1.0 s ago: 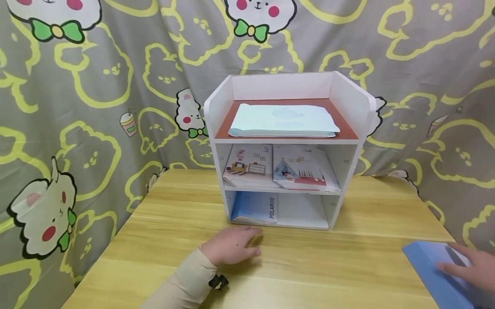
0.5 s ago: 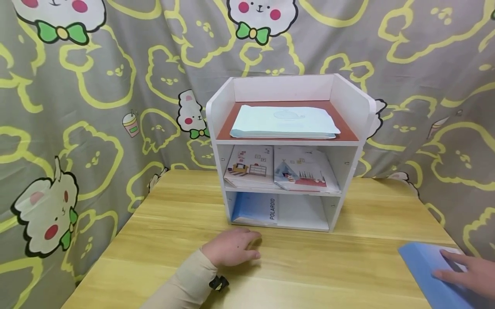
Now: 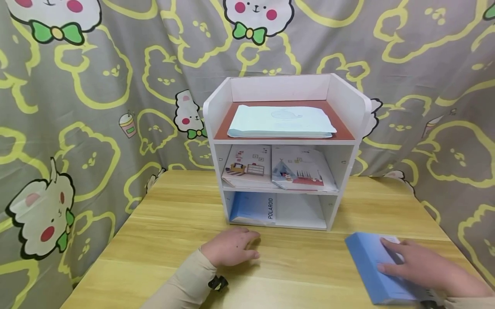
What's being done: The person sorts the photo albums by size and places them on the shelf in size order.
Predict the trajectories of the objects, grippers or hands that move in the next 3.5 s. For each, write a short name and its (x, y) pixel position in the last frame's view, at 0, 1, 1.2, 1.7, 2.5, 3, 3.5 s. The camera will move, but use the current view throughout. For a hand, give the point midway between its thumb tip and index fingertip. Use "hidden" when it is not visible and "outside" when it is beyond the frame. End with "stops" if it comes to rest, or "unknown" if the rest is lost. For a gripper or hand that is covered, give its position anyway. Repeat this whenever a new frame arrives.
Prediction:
blue Polaroid photo album: hidden (306, 260) (305, 261) (303, 256) (302, 238) (301, 217) (303, 214)
left hand: (260, 246) (264, 254) (269, 258) (294, 269) (287, 250) (288, 229) (295, 247)

